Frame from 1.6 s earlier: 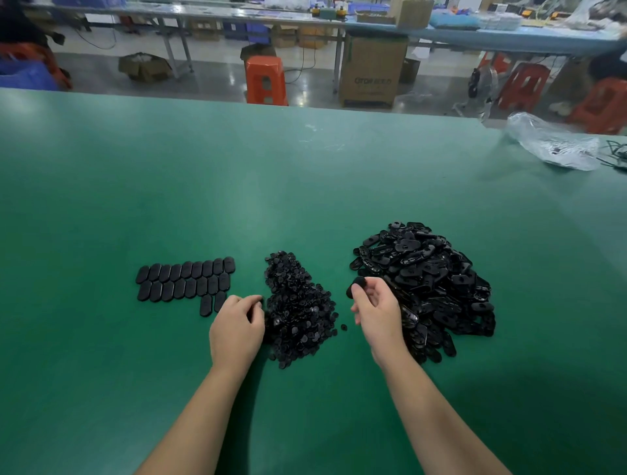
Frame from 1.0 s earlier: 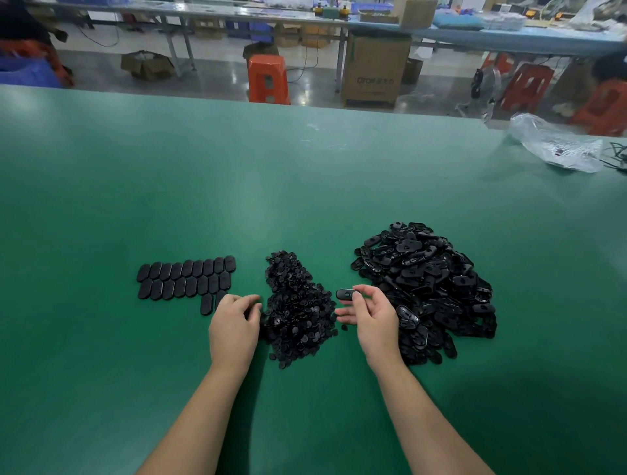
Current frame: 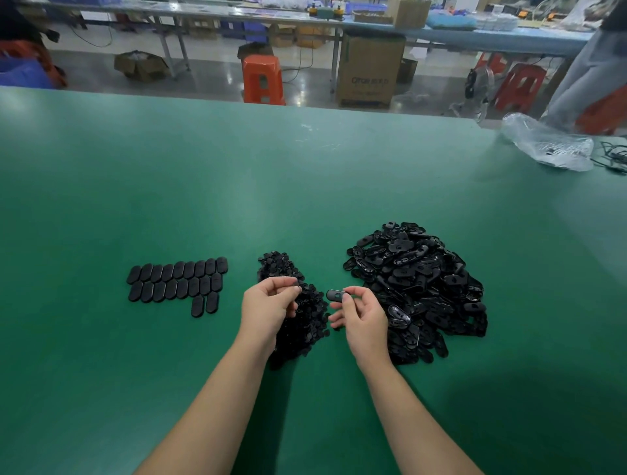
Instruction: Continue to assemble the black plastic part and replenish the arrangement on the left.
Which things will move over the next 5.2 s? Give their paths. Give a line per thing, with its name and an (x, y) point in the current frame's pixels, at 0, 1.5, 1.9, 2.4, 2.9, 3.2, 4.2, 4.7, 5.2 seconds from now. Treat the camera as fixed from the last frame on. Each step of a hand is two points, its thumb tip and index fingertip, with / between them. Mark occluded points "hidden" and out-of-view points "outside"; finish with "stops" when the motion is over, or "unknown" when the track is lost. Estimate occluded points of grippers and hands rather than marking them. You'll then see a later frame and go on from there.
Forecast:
black oval plastic shell: (337, 295) (341, 296) (339, 296) (343, 296) (345, 295) (343, 296) (184, 309) stops
small black plastic button: (299, 284) (335, 295) hidden hidden hidden hidden hidden hidden hidden
left hand: (298, 291)/(298, 284) (331, 297)/(335, 298) (337, 298)/(333, 293) (334, 296)/(335, 297) (334, 295)/(336, 295) (335, 298)/(338, 286) (185, 308)/(176, 315) (253, 307)/(255, 305) (257, 309)/(259, 310)
right hand: (346, 296)/(342, 296) (344, 300)/(341, 296) (344, 301)/(341, 296) (344, 300)/(339, 295) (344, 297)/(340, 293) (344, 296)/(340, 295) (346, 297)/(340, 293) (344, 299)/(338, 295) (381, 304)/(373, 296)

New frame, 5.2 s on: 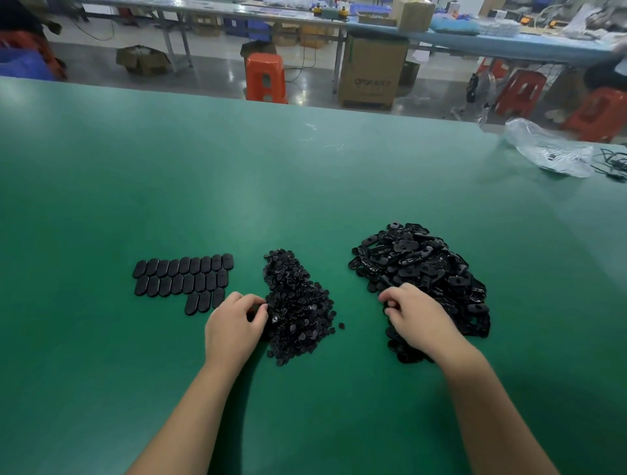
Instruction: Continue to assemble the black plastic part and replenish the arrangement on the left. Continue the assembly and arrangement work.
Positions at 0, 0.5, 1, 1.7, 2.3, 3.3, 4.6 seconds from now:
black oval plastic shell: hidden hidden hidden (361, 290) (352, 289) (353, 293) (351, 298)
small black plastic button: hidden hidden hidden hidden hidden (256, 298) (347, 296)
left hand: (263, 306)/(264, 307) (261, 307)/(261, 312) (259, 305)/(259, 310) (254, 304)/(256, 309) (251, 304)/(256, 291) (250, 304)/(256, 301) (340, 294)/(345, 296)
right hand: (386, 303)/(378, 295) (398, 315)/(385, 304) (390, 300)/(378, 293) (359, 286)/(356, 277) (352, 292)/(352, 280) (359, 301)/(358, 300) (350, 303)/(343, 292)

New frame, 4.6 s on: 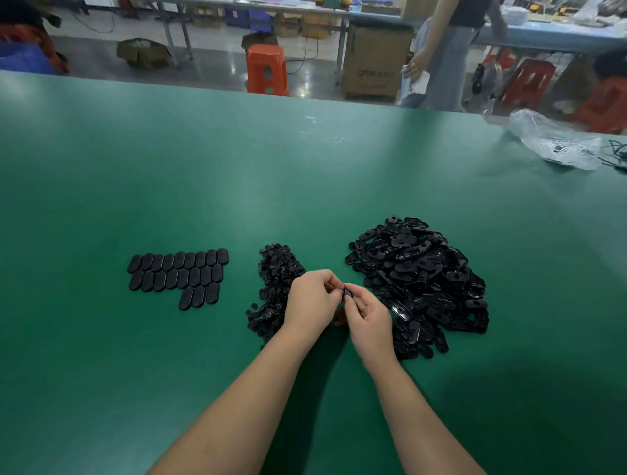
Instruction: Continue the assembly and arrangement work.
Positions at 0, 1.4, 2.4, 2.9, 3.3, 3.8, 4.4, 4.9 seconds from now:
black oval plastic shell: (347, 293) (352, 293) (325, 280) (166, 299) (170, 300) (175, 300) stops
left hand: (336, 289)/(340, 291) (341, 292)/(341, 293) (321, 287)/(321, 275) (169, 303)/(157, 306) (185, 293)/(184, 291) (257, 288)/(257, 286) (263, 290)/(261, 291) (267, 291)/(263, 298)
right hand: (346, 298)/(339, 287) (352, 296)/(344, 291) (354, 292)/(349, 288) (351, 295)/(345, 293) (351, 296)/(345, 294) (348, 298)/(341, 296) (393, 300)/(394, 290) (399, 296)/(394, 289)

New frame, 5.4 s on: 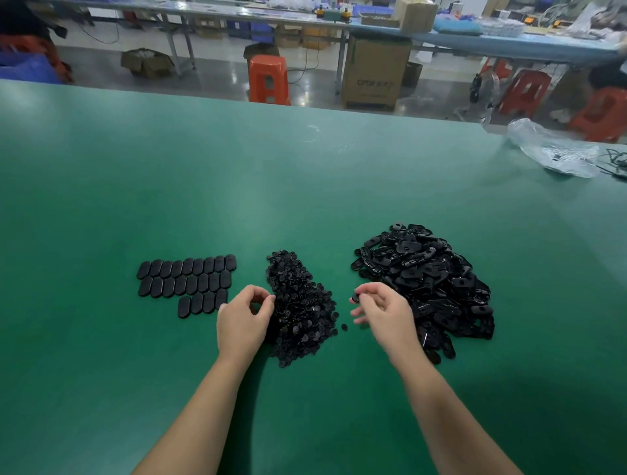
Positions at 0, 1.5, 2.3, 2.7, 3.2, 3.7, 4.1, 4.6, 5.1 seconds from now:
black oval plastic shell: (358, 297) (350, 300) (353, 299) (349, 296) (352, 299) (354, 300) (357, 302) (268, 279) (168, 310)
small black plastic button: hidden (280, 289) (346, 296) hidden hidden hidden hidden hidden hidden
left hand: (271, 296)/(270, 304) (274, 294)/(283, 286) (342, 298)/(347, 299) (345, 297)/(340, 292) (347, 301)/(349, 301) (348, 300)/(344, 302) (346, 301)/(352, 293) (264, 290)/(260, 280) (166, 316)/(160, 320)
right hand: (365, 300)/(356, 297) (352, 301)/(349, 299) (352, 305)/(350, 298) (354, 306)/(351, 298) (356, 302)/(352, 299) (353, 302)/(349, 296) (357, 301)/(355, 298) stops

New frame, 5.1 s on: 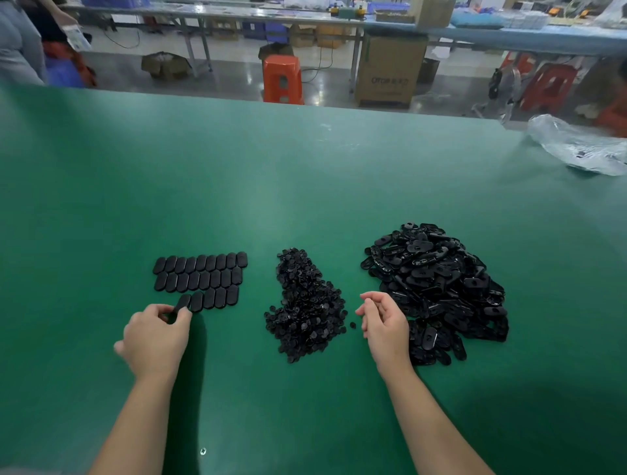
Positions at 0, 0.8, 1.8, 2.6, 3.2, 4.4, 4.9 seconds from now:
black oval plastic shell: hidden hidden hidden (394, 302) (366, 293) (364, 299) (361, 303)
left hand: (180, 310)/(175, 314) (210, 298)/(213, 312) (273, 304)/(273, 306) (280, 310)/(273, 315) (278, 307)/(272, 314) (320, 280)/(329, 283) (329, 289)/(332, 282)
right hand: (367, 302)/(360, 300) (366, 302)/(358, 300) (399, 302)/(396, 294) (397, 299)/(397, 301) (365, 300)/(370, 289) (359, 302)/(361, 304) (358, 304)/(358, 292)

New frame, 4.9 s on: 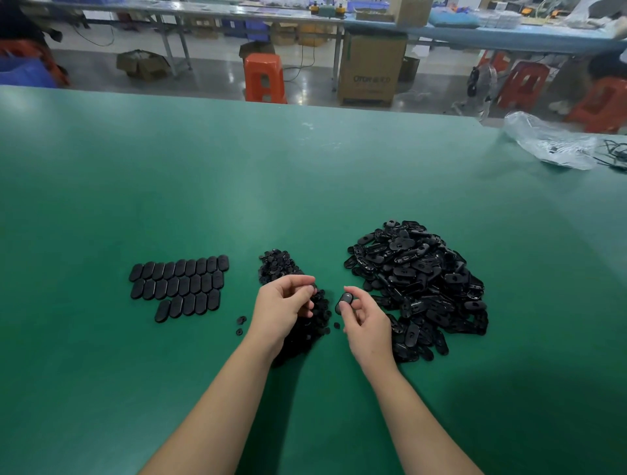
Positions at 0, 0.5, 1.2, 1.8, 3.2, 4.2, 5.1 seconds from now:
black oval plastic shell: (344, 303) (345, 298) (345, 295) (352, 296) (355, 299) (150, 309) (147, 312)
small black plastic button: (315, 286) (320, 289) (340, 293) hidden hidden hidden hidden
left hand: (311, 291)/(314, 284) (313, 292)/(318, 289) (337, 294)/(339, 296) (342, 293)/(345, 297) (348, 300)/(346, 302) (150, 316)/(140, 319) (144, 320)/(141, 328)
right hand: (342, 304)/(341, 292) (349, 301)/(353, 299) (350, 303)/(342, 291) (353, 303)/(345, 292) (354, 300)/(348, 297) (351, 301)/(344, 296) (350, 302)/(342, 301)

